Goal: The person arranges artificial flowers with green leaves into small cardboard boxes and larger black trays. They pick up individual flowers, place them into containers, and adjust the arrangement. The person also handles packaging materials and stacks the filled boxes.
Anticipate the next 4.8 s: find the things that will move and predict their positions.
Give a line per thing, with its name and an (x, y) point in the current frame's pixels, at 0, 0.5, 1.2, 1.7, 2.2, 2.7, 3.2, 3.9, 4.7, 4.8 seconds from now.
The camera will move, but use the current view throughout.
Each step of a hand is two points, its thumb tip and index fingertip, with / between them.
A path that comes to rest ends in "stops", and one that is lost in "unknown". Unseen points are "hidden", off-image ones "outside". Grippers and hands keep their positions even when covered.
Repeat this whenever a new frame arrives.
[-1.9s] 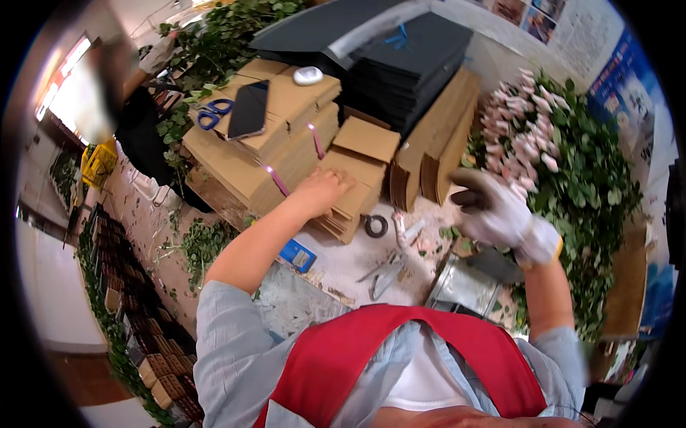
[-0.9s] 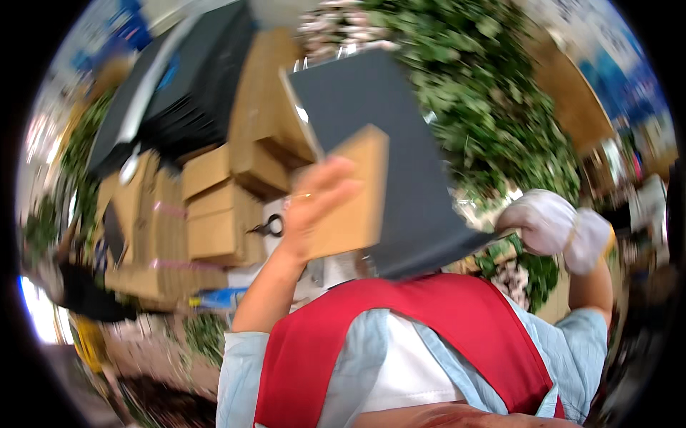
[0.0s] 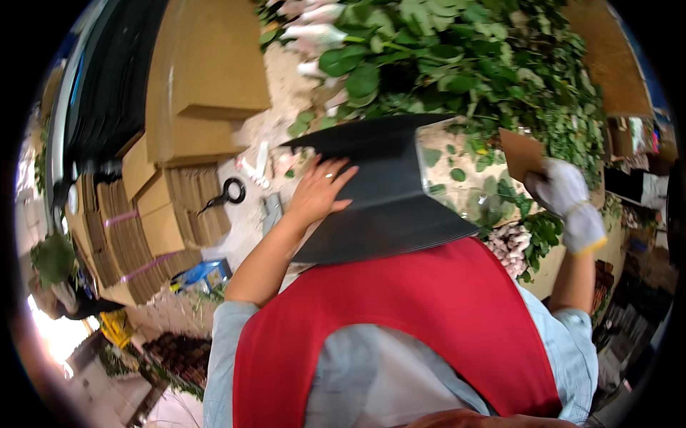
small brown cardboard piece: (522, 154) (357, 172) (357, 176) (355, 188) (354, 178) stops
black corrugated wrapping sheet: (375, 187) (382, 177) stops
bunch of pink roses: hidden hidden hidden (344, 34) (633, 72) (368, 42) (361, 43) hidden hidden hidden
left hand: (346, 200)/(356, 170) (323, 196)/(321, 189) (358, 208)/(362, 180) (346, 216)/(354, 195) (302, 25)/(299, 35) (316, 35)/(324, 26) (343, 69)/(343, 49) unknown
right hand: (521, 170)/(521, 161) (382, 187)/(391, 191) (401, 234)/(395, 222) (352, 55)/(354, 36) unknown

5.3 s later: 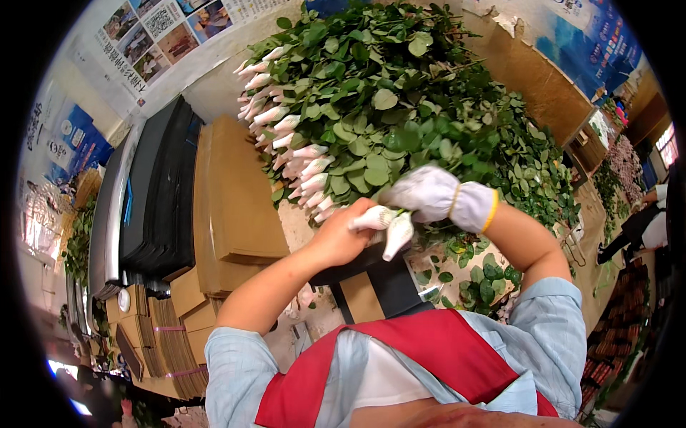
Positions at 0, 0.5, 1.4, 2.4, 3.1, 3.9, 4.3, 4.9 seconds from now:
bunch of pink roses: (394, 214) (635, 99) (326, 265) (327, 293) (312, 314) (302, 310) (288, 303) (596, 132)
left hand: (375, 230)/(381, 204) (296, 123)/(294, 115) (287, 299)/(292, 291) (254, 361)/(250, 355) (281, 382)/(266, 365) (274, 342)/(270, 332) (304, 366)/(294, 359) (361, 301)/(360, 300)
right hand: (411, 206)/(383, 194) (629, 93)/(634, 78) (350, 274)/(320, 257) (350, 287)/(312, 284) (320, 297)/(301, 296) (325, 282)/(298, 280) (310, 275)/(287, 271) (580, 157)/(570, 128)

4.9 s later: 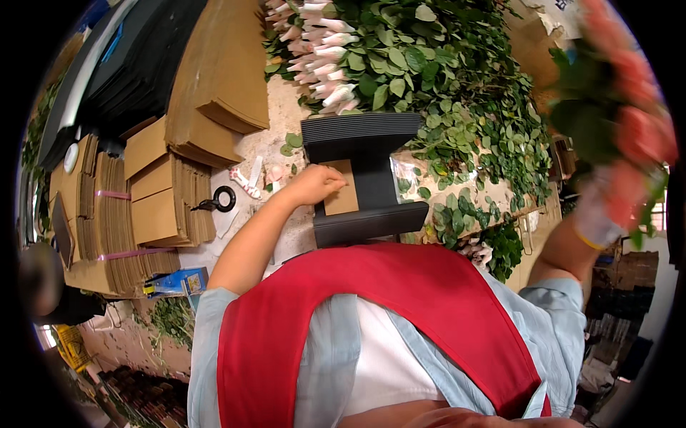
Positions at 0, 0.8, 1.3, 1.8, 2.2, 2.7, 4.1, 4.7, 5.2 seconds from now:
bunch of pink roses: (611, 107) (368, 186) (365, 195) (372, 195) (370, 196) (363, 192) (358, 199) (370, 199) (371, 199)
single pink rose: hidden (364, 121) (364, 121) (364, 121) (364, 121) (364, 121) (364, 121) (366, 124) (386, 87)
left hand: (337, 192)/(334, 192) (326, 218)/(345, 204) (340, 221)/(346, 209) (339, 228)/(341, 201) (334, 228)/(338, 200) (338, 228)/(340, 203) (338, 219)/(338, 203) (332, 203)/(330, 190) (329, 199)/(329, 177)
right hand: (594, 117)/(592, 95) (401, 190)/(386, 169) (379, 211)/(383, 210) (424, 205)/(429, 202) (424, 219)/(430, 215) (352, 181)/(356, 179) (357, 183)/(357, 180) (409, 185)/(402, 170) (461, 107)/(460, 97)

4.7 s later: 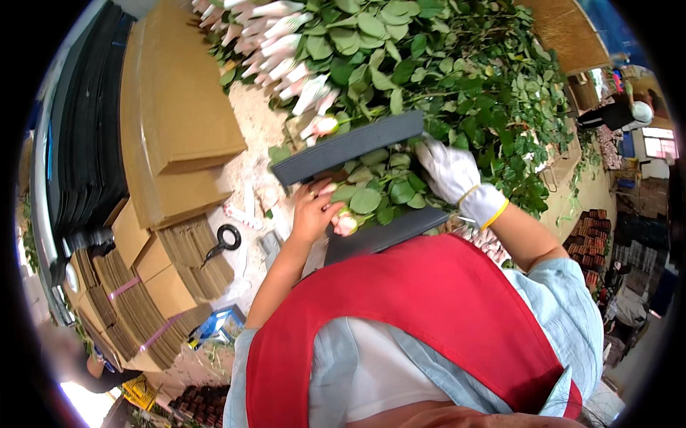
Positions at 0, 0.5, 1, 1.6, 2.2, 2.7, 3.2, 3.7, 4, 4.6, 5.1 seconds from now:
bunch of pink roses: (381, 193) (382, 191) (381, 193) (380, 191) (368, 193) (366, 191) (369, 191) (378, 171) (379, 189) hidden hidden
single pink rose: (354, 116) (366, 61) (387, 150) (370, 164) (354, 175) (354, 175) hidden hidden hidden hidden hidden
black corrugated wrapping sheet: hidden hidden hidden hidden hidden hidden hidden (44, 139) (146, 206) (355, 137) (362, 136)
left hand: (340, 206)/(335, 194) (336, 202)/(330, 180) (343, 198)/(336, 175) (346, 205)/(338, 183) (334, 225)/(329, 207) (350, 216)/(339, 196) (351, 215)/(339, 197) (356, 203)/(346, 183) (331, 224)/(333, 202) (357, 224)/(341, 186) (366, 216)/(360, 168)
right hand: (422, 172)/(410, 157) (465, 66)/(461, 54) (482, 127)/(471, 111) (429, 139)/(431, 128) (390, 200)/(380, 193) (365, 215)/(365, 208) (344, 185)/(331, 173) (65, 204)/(50, 189) (241, 203)/(190, 162) (374, 205)/(346, 192) (205, 255)/(179, 257)

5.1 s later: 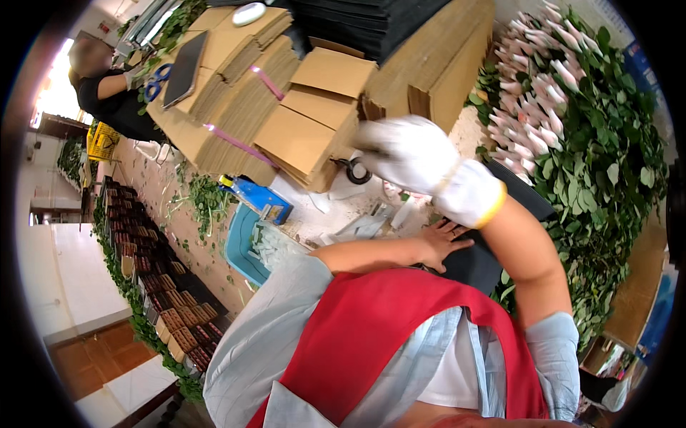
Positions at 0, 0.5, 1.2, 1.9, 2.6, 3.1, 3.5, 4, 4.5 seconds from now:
black corrugated wrapping sheet: (493, 230) (485, 246) (475, 246) (477, 233) (479, 226) (473, 240) (471, 232) stops
small brown cardboard piece: (294, 139) (522, 302) (449, 254) (447, 247) (445, 240) stops
bunch of net-capped roses: hidden hidden hidden hidden (574, 119) (519, 210) (496, 204) stops
left hand: (437, 271)/(469, 243) (437, 268)/(467, 248) (426, 246)/(441, 237) (414, 262)/(455, 237) (428, 257)/(433, 257) stops
right hand: (379, 165)/(362, 139) (547, 274)/(552, 250) (466, 254)/(470, 250) (435, 268)/(438, 258) (595, 163)/(592, 161) (542, 248)/(541, 242) (566, 213)/(565, 212) (580, 192)/(581, 192) (574, 213)/(578, 210)

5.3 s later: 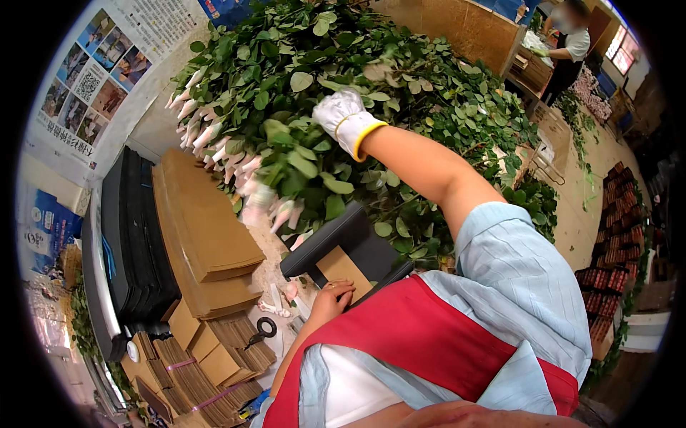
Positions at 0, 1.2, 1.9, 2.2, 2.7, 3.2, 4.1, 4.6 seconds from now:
bunch of net-capped roses: (289, 166) (279, 162) (283, 151) (299, 179) (298, 209) stops
rose with white net cap: hidden hidden hidden (286, 146) (396, 193) (392, 268) (377, 277) (380, 279)
rose with white net cap: hidden hidden hidden hidden hidden (313, 169) (370, 263) (377, 266)
left hand: (349, 294)/(352, 288) (354, 292)/(356, 287) (351, 294)/(354, 288) (351, 292)/(354, 286) (333, 275)/(344, 268) (361, 299)/(361, 284) (352, 303)/(352, 289) (357, 307)/(357, 292)
right hand: (336, 116)/(335, 115) (340, 97)/(333, 91) (341, 122)/(341, 120) (370, 87)/(358, 82) (456, 204)/(453, 197) (365, 117)/(357, 115) (410, 227)/(418, 222) (357, 121)/(348, 118)

